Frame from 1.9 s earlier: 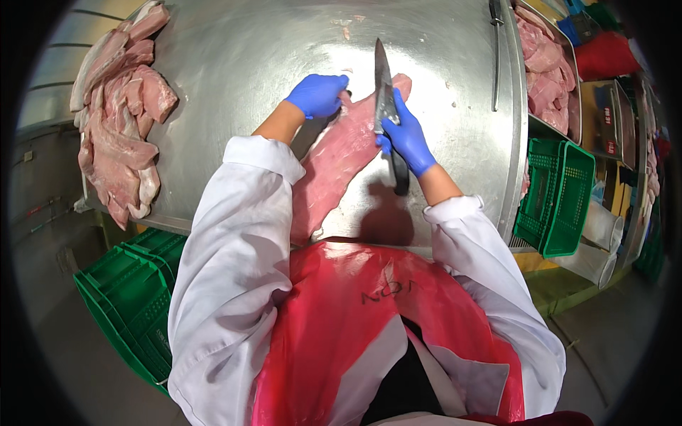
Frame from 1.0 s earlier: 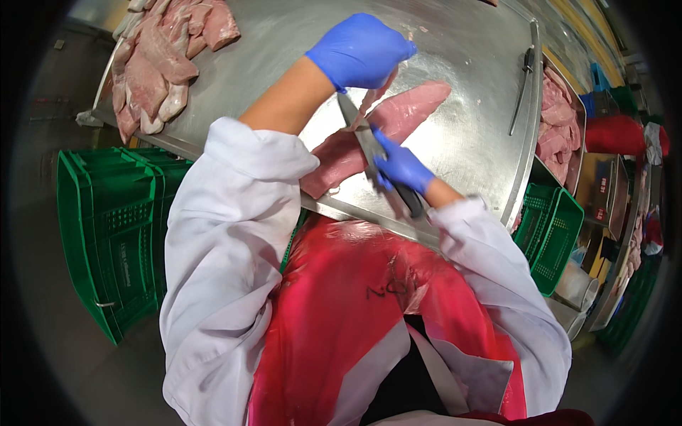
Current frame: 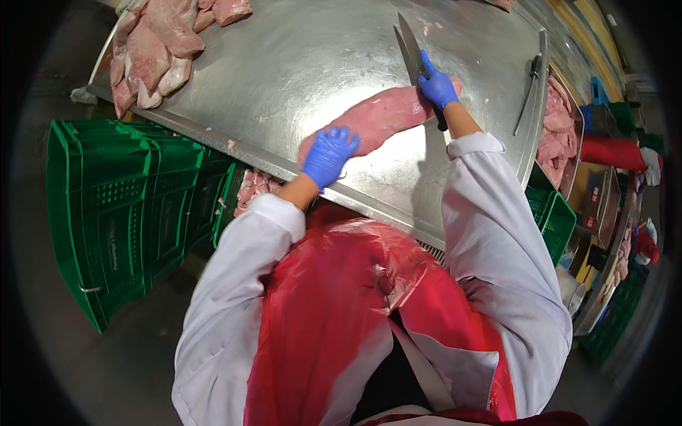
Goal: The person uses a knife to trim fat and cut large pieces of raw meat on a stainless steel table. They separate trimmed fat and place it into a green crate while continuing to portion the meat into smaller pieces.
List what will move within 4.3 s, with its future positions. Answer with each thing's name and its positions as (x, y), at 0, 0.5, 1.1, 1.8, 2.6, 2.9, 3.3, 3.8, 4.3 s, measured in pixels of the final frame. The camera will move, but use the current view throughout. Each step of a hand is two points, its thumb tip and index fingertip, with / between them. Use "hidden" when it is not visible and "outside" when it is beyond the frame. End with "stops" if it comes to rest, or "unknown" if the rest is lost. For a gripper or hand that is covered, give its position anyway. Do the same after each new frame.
black-handled butcher knife: (421, 70) (391, 107) (400, 171) (375, 150) (346, 116) (380, 120) (400, 99) (375, 160) (477, 225)
lean pink pork loin: (378, 117) (350, 127) (351, 127) (345, 107) (345, 107) (357, 102) (369, 102) (404, 114) (404, 114)
cut half of pork loin: hidden hidden hidden hidden hidden hidden hidden (310, 86) (501, 115)
left hand: (342, 152)/(352, 134) (359, 123)/(352, 98) (355, 113)/(343, 91) (346, 185)/(338, 141) (253, 120)/(246, 86) (315, 87)/(345, 63) (340, 106)/(342, 90) (319, 87)/(307, 74) (502, 86)/(501, 80)
right hand: (421, 77)/(422, 50) (394, 115)/(393, 88) (408, 184)/(405, 152) (390, 166)/(367, 149) (343, 129)/(344, 128) (368, 131)/(371, 132) (397, 108)/(405, 97) (380, 187)/(385, 151) (465, 242)/(482, 225)

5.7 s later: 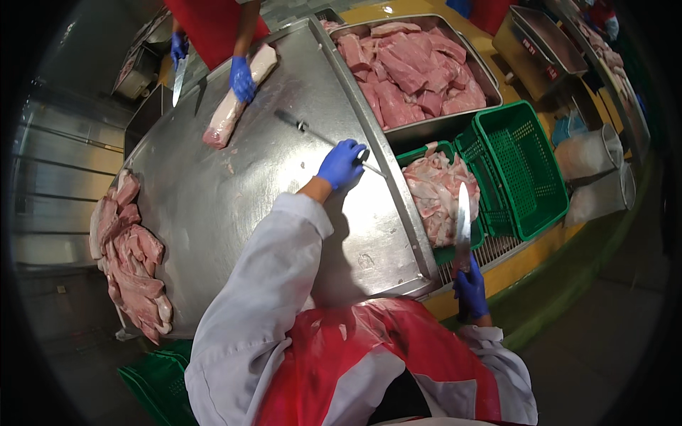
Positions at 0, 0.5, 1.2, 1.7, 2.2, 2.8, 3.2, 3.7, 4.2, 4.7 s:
black-handled butcher knife: (462, 247) (397, 229) (366, 282) (320, 203) (264, 284) (307, 200) (354, 233) (425, 249) (431, 218) (327, 227)
honing steel: (325, 140) (295, 215) (329, 244) (326, 250) (276, 259) (291, 276) (295, 273) (308, 191) (391, 186) (391, 186)
left hand: (356, 165)/(355, 150) (265, 223)/(263, 210) (322, 279)/(316, 279) (319, 283)/(314, 285) (284, 290)/(296, 302) (284, 310)/(274, 306) (286, 315)/(278, 307) (315, 214)/(314, 214) (349, 170)/(343, 166) (172, 253)/(170, 260)
right hand: (458, 272)/(464, 252) (401, 251)/(401, 233) (386, 294)/(366, 267) (322, 218)/(315, 194) (309, 285)/(279, 273) (330, 237)/(328, 233) (377, 260)/(373, 255) (420, 255)/(421, 260) (440, 240)/(440, 246) (338, 240)/(338, 242)

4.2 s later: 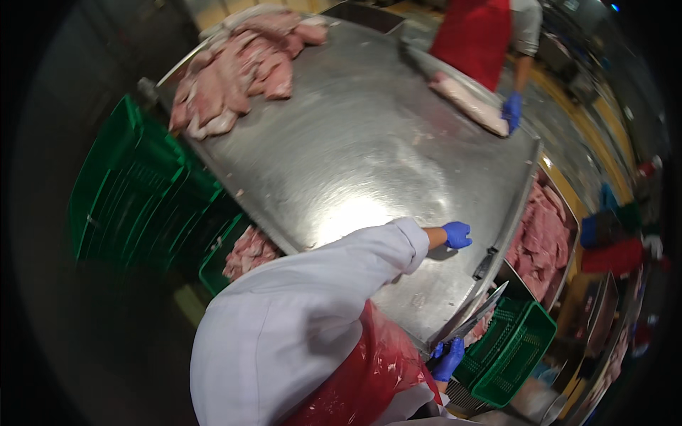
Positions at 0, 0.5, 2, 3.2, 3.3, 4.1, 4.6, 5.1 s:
black-handled butcher knife: (469, 322) (434, 256) (415, 247) (452, 249) (446, 233) (419, 249) (422, 264) (439, 293)
fat-streaked pork loin: (232, 83) (232, 83) (302, 174) (397, 236) (394, 235) (393, 232) (384, 233) (396, 236)
left hand: (467, 242)/(462, 234) (288, 110)/(277, 110) (327, 210)/(324, 190) (432, 218)/(429, 215) (433, 217)/(429, 215) (448, 198)/(443, 200) (407, 153)/(405, 156) (422, 218)/(417, 210)
right hand: (458, 339)/(452, 342) (432, 272)/(426, 272) (406, 259)/(402, 263) (442, 257)/(451, 252) (442, 241)/(459, 231) (418, 256)/(432, 238) (420, 268)/(432, 251) (434, 299)/(455, 280)

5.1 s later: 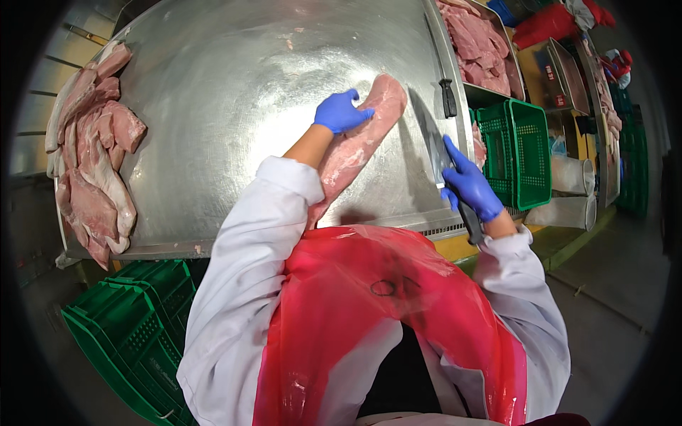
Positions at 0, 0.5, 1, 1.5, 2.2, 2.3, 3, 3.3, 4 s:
black-handled butcher knife: (442, 165) (368, 131) (380, 173) (353, 172) (318, 201) (323, 213) (287, 241) (318, 201) (382, 119)
fat-streaked pork loin: (355, 144) (344, 147) (343, 152) (325, 161) (322, 167) (322, 167) (322, 167) (322, 167) (324, 162)
long strip of fatty meat trimming: hidden hidden (339, 106) (330, 110) (254, 155) (233, 163) (157, 330) (195, 375) hidden
left hand: (362, 106)/(350, 103) (351, 106)/(344, 111) (343, 96)/(344, 98) (330, 93)/(332, 94) (216, 104)/(219, 114) (192, 117)/(195, 128) (126, 419)/(126, 421) outside (261, 188)/(258, 164)
right hand: (443, 175)/(444, 141) (372, 136)/(375, 109) (379, 175)/(370, 144) (358, 174)/(349, 142) (334, 213)/(318, 179) (337, 221)/(318, 188) (298, 240)/(264, 230) (321, 202)/(290, 182) (382, 125)/(378, 92)

